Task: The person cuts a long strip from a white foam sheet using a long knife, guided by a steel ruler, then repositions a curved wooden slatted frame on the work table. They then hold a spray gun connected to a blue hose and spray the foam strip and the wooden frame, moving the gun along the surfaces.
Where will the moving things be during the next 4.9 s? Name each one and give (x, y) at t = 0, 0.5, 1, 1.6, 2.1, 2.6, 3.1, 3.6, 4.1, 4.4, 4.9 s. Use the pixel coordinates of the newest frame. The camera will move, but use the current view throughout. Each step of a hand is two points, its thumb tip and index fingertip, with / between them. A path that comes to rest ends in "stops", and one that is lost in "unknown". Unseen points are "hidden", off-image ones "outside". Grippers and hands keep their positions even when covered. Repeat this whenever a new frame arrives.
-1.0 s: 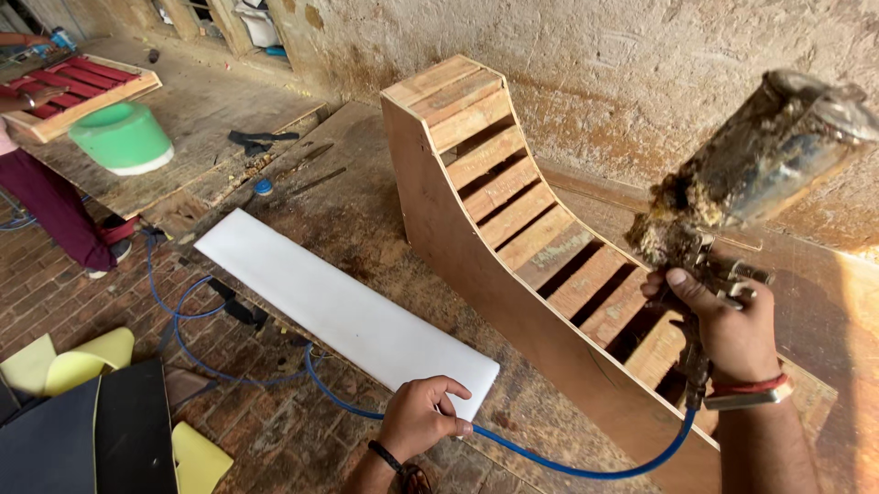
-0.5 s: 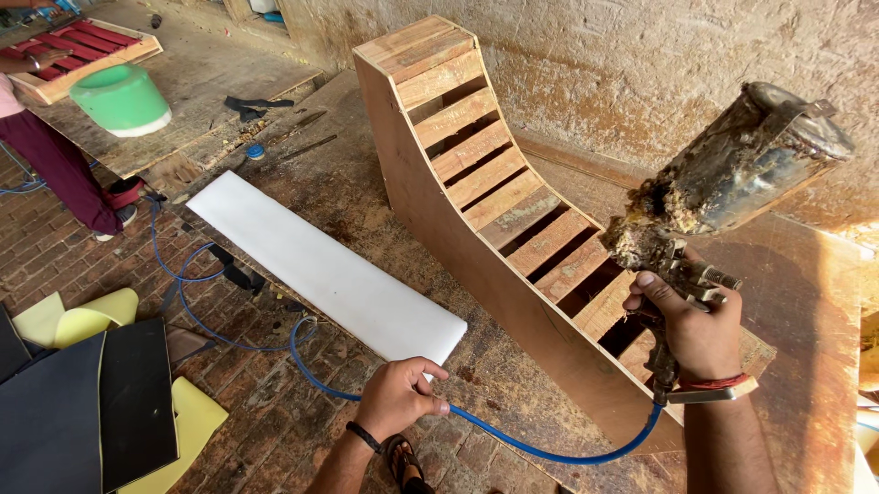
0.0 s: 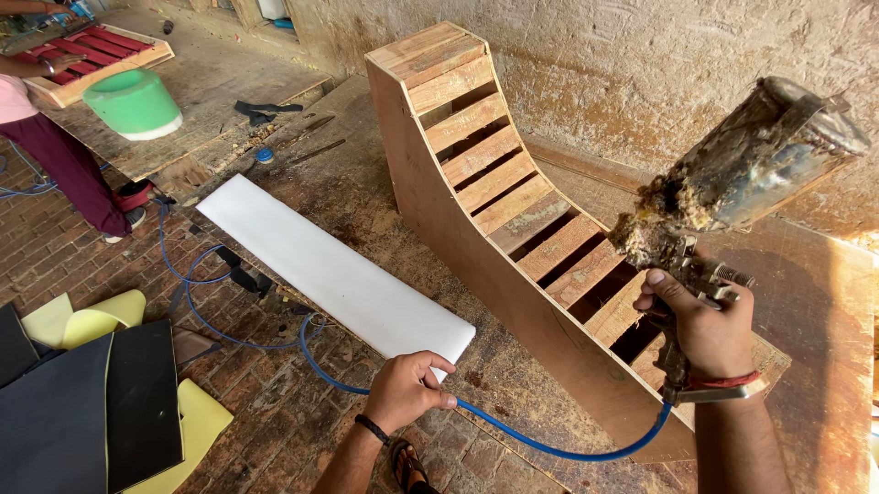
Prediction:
glue-crusted metal spray gun: (691, 210) (713, 245) (733, 275) (780, 325) (827, 381) outside outside outside (515, 345) (428, 323) (404, 293)
blue air hose: (464, 405) (484, 414) (504, 433) (526, 460) (545, 490) outside outside outside (365, 463) (290, 447) (271, 381)
left hand: (455, 401)/(451, 375) (476, 411)/(474, 382) (497, 428)/(496, 399) (519, 455)/(521, 424) (538, 485)/(540, 448) outside/(561, 477) outside outside/(534, 476) (358, 455)/(362, 421) (283, 443)/(287, 412) (264, 379)/(266, 356)
right hand: (656, 273)/(660, 269) (673, 311)/(678, 300) (698, 342)/(699, 334) (739, 394)/(741, 385) (778, 450)/(778, 440) outside outside outside (490, 398)/(498, 377) (409, 371)/(419, 358) (387, 329)/(395, 321)

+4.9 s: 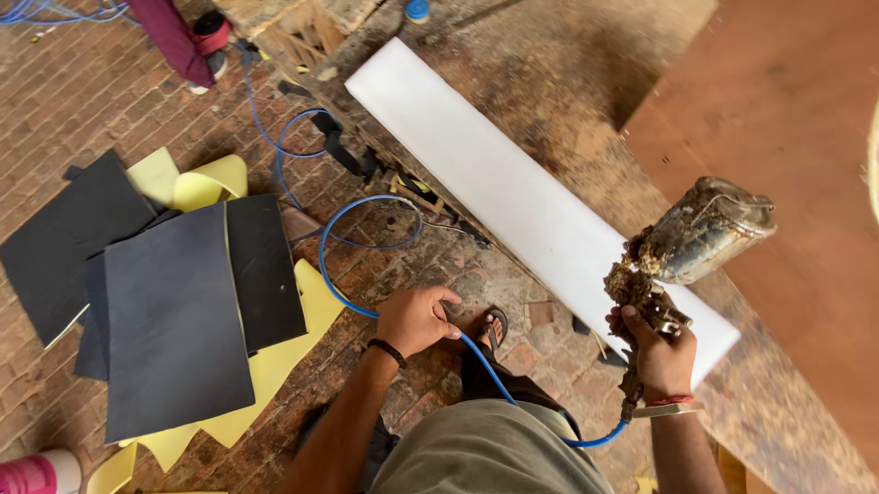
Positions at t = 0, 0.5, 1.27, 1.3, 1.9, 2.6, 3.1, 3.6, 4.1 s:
glue-crusted metal spray gun: (659, 263) (586, 175) (473, 86) (469, 86) (503, 119) (579, 244) (674, 391) (701, 472) outside
blue air hose: (466, 339) (428, 267) (349, 191) (347, 190) (346, 189) (383, 242) (415, 295) (389, 301) (447, 462)
long white foam strip: (529, 217) (529, 217) (529, 217) (529, 217) (529, 217) (529, 217) (529, 217) (535, 256) (633, 329)
left hand: (459, 336)/(455, 305) (421, 262)/(418, 236) (342, 185)/(351, 166) (340, 183)/(350, 164) (340, 181)/(353, 162) (377, 234)/(398, 217) (442, 270)/(439, 270) (478, 226)/(468, 241) (576, 297)/(568, 316)
right hand: (629, 309)/(633, 296) (557, 220)/(563, 219) (440, 127)/(451, 131) (438, 124)/(448, 129) (459, 150)/(500, 147) (524, 259)/(554, 258) (604, 387)/(617, 384) (617, 450)/(632, 447) outside

